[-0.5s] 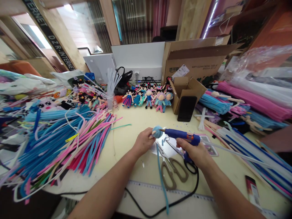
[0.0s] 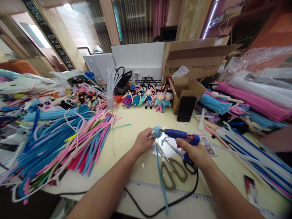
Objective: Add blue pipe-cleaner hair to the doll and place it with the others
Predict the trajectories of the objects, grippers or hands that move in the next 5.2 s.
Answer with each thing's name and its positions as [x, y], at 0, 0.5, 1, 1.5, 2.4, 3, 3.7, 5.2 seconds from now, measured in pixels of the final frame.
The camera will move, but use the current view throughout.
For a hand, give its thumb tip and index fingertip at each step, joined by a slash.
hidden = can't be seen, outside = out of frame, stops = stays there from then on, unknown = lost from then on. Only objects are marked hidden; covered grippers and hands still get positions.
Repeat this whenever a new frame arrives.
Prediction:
left hand: [153, 137]/[155, 138] [152, 137]/[153, 138] [152, 137]/[152, 138] [152, 137]/[153, 138] [153, 137]/[158, 134] [156, 138]/[160, 133] [158, 139]/[157, 133] [157, 137]/[154, 134]

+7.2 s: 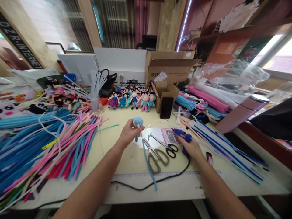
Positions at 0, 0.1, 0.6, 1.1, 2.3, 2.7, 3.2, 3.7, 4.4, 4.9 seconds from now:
pipe-cleaner doll with light blue hair: [138, 125] [135, 124] [133, 125] [131, 124] [133, 128] [136, 129] stops
left hand: [144, 126]/[140, 123] [142, 125]/[138, 122] [138, 127]/[135, 125] [136, 125]/[134, 124] [139, 129]/[137, 129] [141, 133]/[139, 131] [143, 134]/[146, 132] [143, 134]/[145, 132] [143, 137]/[148, 131] [144, 137]/[148, 132]
right hand: [179, 136]/[180, 139] [179, 137]/[180, 140] [179, 142]/[182, 141] [173, 152]/[174, 156] [148, 134]/[146, 134] [147, 134]/[145, 130] stops

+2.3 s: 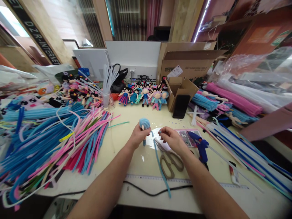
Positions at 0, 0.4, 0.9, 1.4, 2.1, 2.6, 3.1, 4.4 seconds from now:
pipe-cleaner doll with light blue hair: [145, 127] [148, 128] [148, 130] [149, 130] [150, 131] [151, 131] [156, 133] [155, 134]
left hand: [152, 129]/[149, 128] [153, 133]/[151, 130] [156, 135]/[159, 132] [157, 136]/[158, 132] [157, 138]/[162, 132] [157, 139]/[162, 132] [158, 139]/[157, 136] [160, 141]/[157, 136]
right hand: [160, 135]/[159, 134] [160, 135]/[158, 130] [160, 137]/[158, 130] [160, 135]/[158, 129] [162, 134]/[160, 128] [160, 135]/[160, 129] [163, 136]/[162, 129] [160, 138]/[158, 130]

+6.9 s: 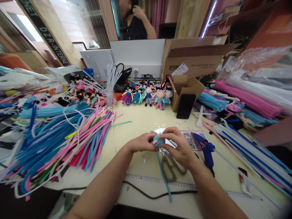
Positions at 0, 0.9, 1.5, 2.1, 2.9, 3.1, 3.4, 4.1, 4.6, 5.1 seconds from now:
left hand: [160, 151]/[161, 145] [159, 151]/[162, 146] [158, 152]/[161, 148] [159, 154]/[161, 148] [159, 151]/[161, 145] [159, 148]/[161, 138] [160, 145]/[160, 137] [162, 148]/[163, 139] stops
right hand: [163, 143]/[158, 139] [161, 145]/[157, 138] [161, 146]/[158, 141] [162, 147]/[158, 139] [161, 147]/[158, 139] [161, 144]/[160, 136] [163, 143]/[161, 132] [163, 140]/[162, 138] [171, 133]/[171, 133] [164, 137]/[165, 140]

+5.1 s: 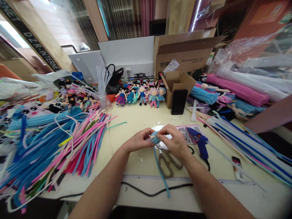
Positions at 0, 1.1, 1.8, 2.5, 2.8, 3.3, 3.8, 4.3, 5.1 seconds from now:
pipe-cleaner doll with light blue hair: [154, 138] [153, 136] [151, 132] [144, 128] [144, 129] [147, 128] [154, 132] [146, 126] [146, 127]
left hand: [157, 145]/[157, 137] [155, 143]/[155, 135] [153, 137]/[155, 133] [145, 126]/[149, 126] [145, 126]/[149, 126] [147, 130]/[150, 127] [156, 139]/[152, 132] [147, 127]/[149, 124] [151, 134]/[149, 125]
right hand: [158, 135]/[159, 137] [161, 133]/[154, 132] [169, 124]/[169, 125] [163, 129]/[163, 132] [162, 130]/[166, 139] [161, 132]/[163, 136] [162, 132]/[157, 127] [173, 142]/[170, 141] [194, 136]/[194, 139]

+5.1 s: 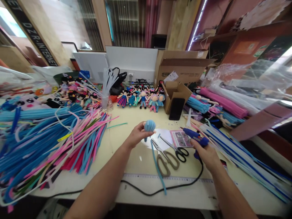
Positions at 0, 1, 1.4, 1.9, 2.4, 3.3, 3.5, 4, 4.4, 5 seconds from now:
pipe-cleaner doll with light blue hair: [149, 128] [151, 130] [150, 130] [150, 130] [150, 130] [150, 131] [150, 130] [146, 126] [142, 121] [143, 122]
blue hot glue gun: [196, 137] [176, 130] [175, 130] [174, 131] [175, 130] [176, 130] [176, 130] [178, 128] [193, 135] [194, 141]
left hand: [154, 134]/[151, 127] [151, 135]/[153, 127] [147, 135]/[153, 127] [146, 136]/[152, 127] [147, 135]/[152, 127] [147, 136]/[153, 127] [147, 135]/[152, 127] [148, 130]/[148, 122] [146, 126]/[143, 119] [147, 128]/[144, 120]
right hand: [191, 139]/[190, 142] [171, 133]/[170, 138] [169, 133]/[171, 139] [169, 134]/[171, 138] [170, 133]/[172, 137] [170, 132]/[171, 136] [170, 133]/[172, 136] [173, 130]/[175, 133] [188, 137]/[189, 138] [193, 148]/[196, 145]

